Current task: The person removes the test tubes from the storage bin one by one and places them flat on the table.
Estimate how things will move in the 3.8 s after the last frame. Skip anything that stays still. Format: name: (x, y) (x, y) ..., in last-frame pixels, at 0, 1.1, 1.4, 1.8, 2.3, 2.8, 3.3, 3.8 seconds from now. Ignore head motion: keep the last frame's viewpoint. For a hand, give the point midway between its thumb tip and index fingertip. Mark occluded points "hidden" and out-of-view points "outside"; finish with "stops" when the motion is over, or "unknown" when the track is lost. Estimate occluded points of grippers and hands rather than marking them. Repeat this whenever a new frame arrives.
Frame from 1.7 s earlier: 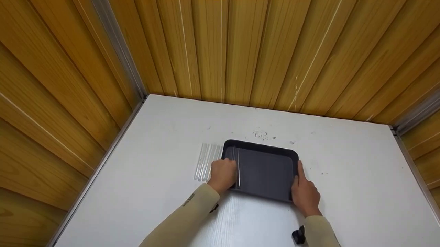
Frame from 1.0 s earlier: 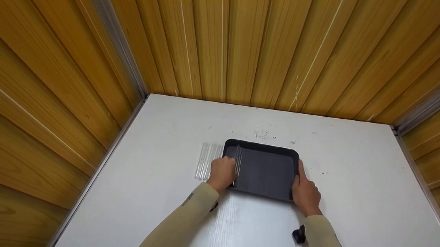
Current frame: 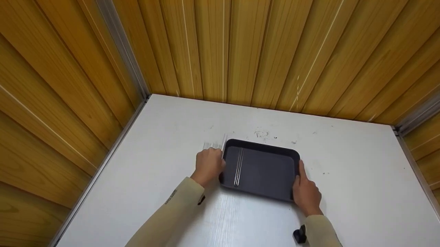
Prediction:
clear glass test tube: (221, 153) (196, 156) stops
left hand: (221, 162) (198, 163) (198, 165) (198, 165) (198, 166) (199, 163) (199, 164) (209, 163)

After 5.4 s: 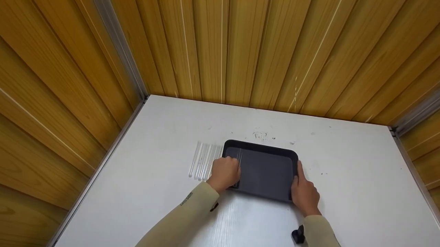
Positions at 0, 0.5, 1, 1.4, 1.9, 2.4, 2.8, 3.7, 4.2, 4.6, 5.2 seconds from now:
clear glass test tube: (238, 167) (238, 167) (238, 167) (238, 167) (237, 165) (228, 160) (216, 157) (198, 157) (192, 157) stops
left hand: (238, 171) (240, 174) (239, 177) (238, 176) (237, 174) (227, 170) (215, 167) (198, 165) (193, 165) stops

